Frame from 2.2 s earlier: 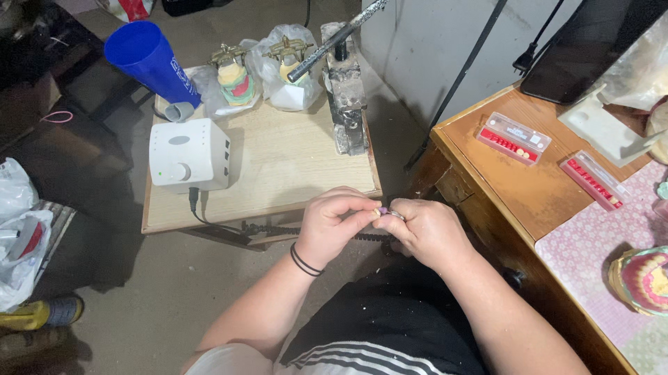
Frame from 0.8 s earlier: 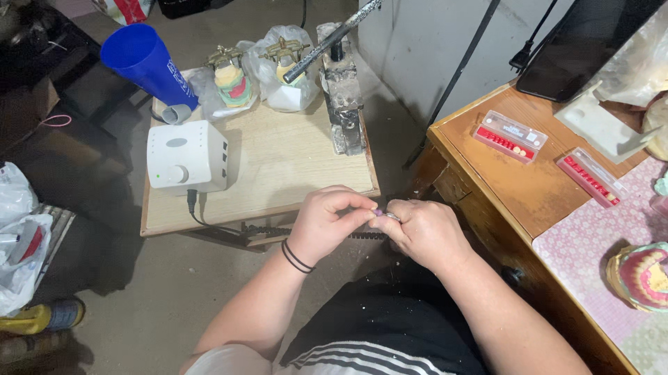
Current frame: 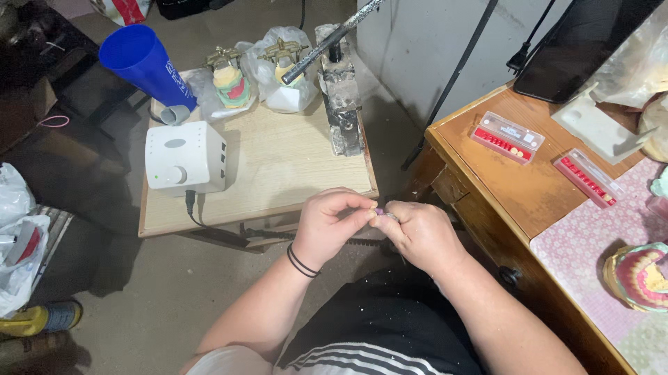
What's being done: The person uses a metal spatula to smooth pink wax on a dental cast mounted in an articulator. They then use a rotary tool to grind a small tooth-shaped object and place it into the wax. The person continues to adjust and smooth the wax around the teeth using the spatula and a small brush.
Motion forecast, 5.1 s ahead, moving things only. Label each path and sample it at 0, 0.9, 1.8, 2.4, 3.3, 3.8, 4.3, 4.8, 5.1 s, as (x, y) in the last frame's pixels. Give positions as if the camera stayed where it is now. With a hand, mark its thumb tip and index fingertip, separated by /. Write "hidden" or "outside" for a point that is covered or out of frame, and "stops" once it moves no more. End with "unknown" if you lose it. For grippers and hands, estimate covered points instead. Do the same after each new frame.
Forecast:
dark rotary handpiece with purple bur: (392, 217) (393, 213) (396, 216) (395, 215) (410, 209) (416, 209) (418, 207) (412, 202) (406, 201)
left hand: (374, 212)/(372, 205) (378, 207)/(374, 202) (378, 212)/(377, 206) (377, 211)/(376, 202) (377, 207)/(376, 201) (382, 215)/(389, 208) (385, 221)/(390, 212) (299, 198)/(301, 201) (215, 183)/(224, 180)
right hand: (375, 214)/(393, 230) (378, 208)/(392, 230) (377, 216)/(395, 228) (377, 213)/(395, 227) (389, 204)/(388, 222) (385, 215)/(386, 220) (390, 219)/(390, 220) (389, 219)/(409, 201) (381, 221)/(400, 201)

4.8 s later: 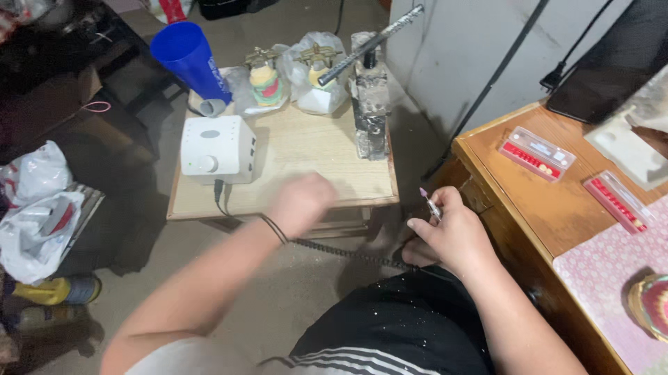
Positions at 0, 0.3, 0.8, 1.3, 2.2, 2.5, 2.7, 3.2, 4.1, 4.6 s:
dark rotary handpiece with purple bur: (435, 211) (429, 210) (432, 210) (447, 202) (305, 155) stops
articulator with pink wax denture casts: (652, 305) (652, 305) (652, 305) (652, 305) (652, 305) (652, 305) (652, 305) (652, 305) (652, 305) outside
left hand: (325, 197)/(326, 200) (246, 175)/(254, 173) (304, 173)/(308, 170) (391, 235)/(396, 233) (307, 182)/(304, 180) (488, 292)/(495, 279) (384, 224)/(395, 187) (639, 277)/(625, 263) outside outside
right hand: (413, 225)/(434, 210) (404, 226)/(424, 209) (402, 227)/(418, 213) (408, 203)/(423, 199) (412, 217)/(402, 187) (361, 230)/(357, 214) (412, 247)/(400, 219) outside outside outside

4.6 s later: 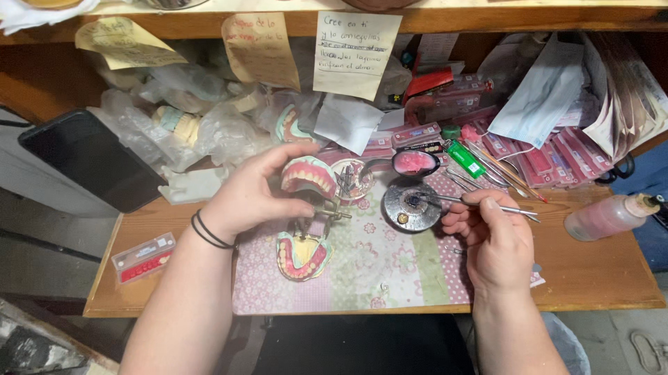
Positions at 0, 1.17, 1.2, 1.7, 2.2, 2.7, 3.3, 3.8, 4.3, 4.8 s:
metal wax spatula: (482, 205) (477, 183) (476, 183) (439, 224) (383, 263) (384, 268) (491, 187) (484, 180) (483, 179) (488, 182)
articulator with pink wax denture casts: (311, 214) (314, 211) (313, 211) (297, 208) (283, 207) (285, 207) (305, 208) stops
left hand: (313, 213)/(313, 143) (319, 183)/(316, 158) (319, 182)/(316, 158) (307, 170)/(299, 144) (306, 169)/(299, 147) (309, 170)/(300, 148) (317, 174)/(312, 155) (324, 178)/(318, 157) stops
right hand: (488, 200)/(468, 199) (485, 177)/(471, 178) (485, 178)/(470, 178) (457, 221)/(440, 219) (401, 269)/(389, 261) (398, 275)/(384, 269) (500, 179)/(481, 179) (494, 173)/(475, 173) (493, 171)/(473, 172) (499, 173)/(481, 175)

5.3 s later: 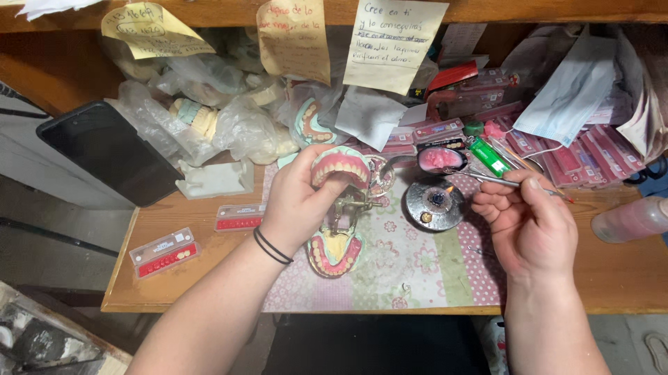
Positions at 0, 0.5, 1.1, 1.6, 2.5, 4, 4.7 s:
metal wax spatula: (509, 183) (420, 258) (413, 272) (416, 269) (517, 180) (409, 270) (414, 269)
left hand: (345, 175)/(341, 154) (341, 172)/(330, 146) stops
right hand: (526, 182)/(505, 178) (432, 263)/(414, 256) (421, 279)/(405, 273) (424, 277)/(408, 269) (530, 171)/(505, 172) (422, 278)/(405, 269) (426, 277)/(407, 269)

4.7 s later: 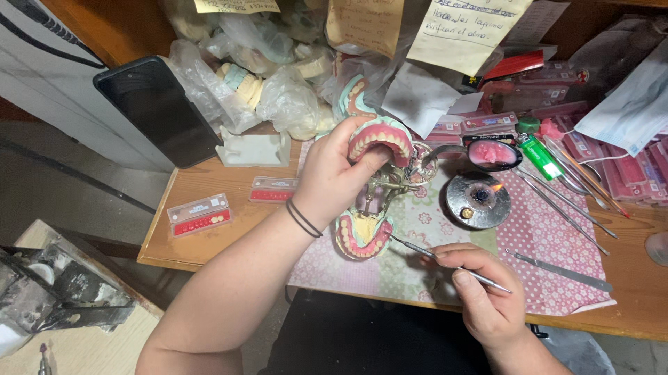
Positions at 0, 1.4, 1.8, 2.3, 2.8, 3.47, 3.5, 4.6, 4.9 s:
small ivory denture tooth: hidden hidden hidden hidden hidden hidden hidden (376, 219) (384, 230)
metal wax spatula: (450, 264) (555, 245) (552, 234) (595, 223) (543, 224) (536, 228) stops
round metal alcohol burner: (476, 201) (481, 201) (481, 184) stops
left hand: (385, 153)/(379, 127) (392, 175)/(396, 142) (393, 182)/(393, 139) (395, 189)/(394, 133) (381, 178)/(370, 104) (317, 212)/(310, 218) (318, 213)/(310, 221) (386, 231)/(362, 213) (384, 216)/(352, 201)
right hand: (461, 273)/(441, 263) (548, 216)/(532, 238) (552, 204)/(535, 225) (575, 239)/(571, 212) (538, 229)/(538, 222) (526, 244)/(528, 238) (525, 245)/(527, 239) (386, 234)/(381, 227) (391, 238)/(383, 230)

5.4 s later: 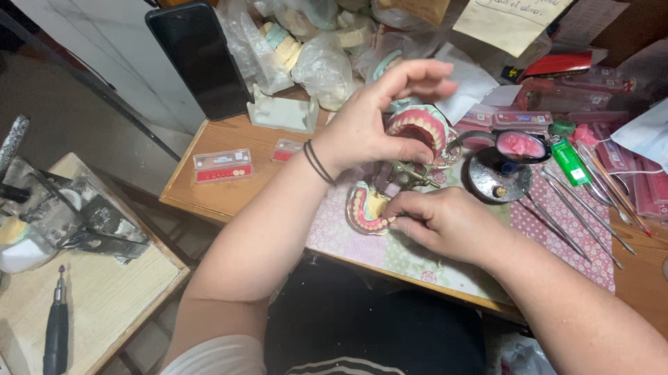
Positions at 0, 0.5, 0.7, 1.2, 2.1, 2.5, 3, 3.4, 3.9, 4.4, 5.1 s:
left hand: (435, 158)/(446, 71) (438, 151)/(448, 111) (438, 153)/(447, 109) (438, 152)/(447, 110) (439, 152)/(447, 110) (439, 152)/(447, 110) (439, 153)/(447, 111) (440, 153)/(448, 109) (385, 243)/(368, 178) (381, 232)/(361, 181) (380, 232)/(362, 181)
right hand: (393, 225)/(386, 217) (395, 224)/(386, 215) (395, 224)/(387, 216) (395, 224)/(385, 217) (396, 224)/(385, 214) (397, 224)/(388, 217) (403, 225)/(396, 219) (407, 226)/(392, 217) (397, 226)/(391, 216) stops

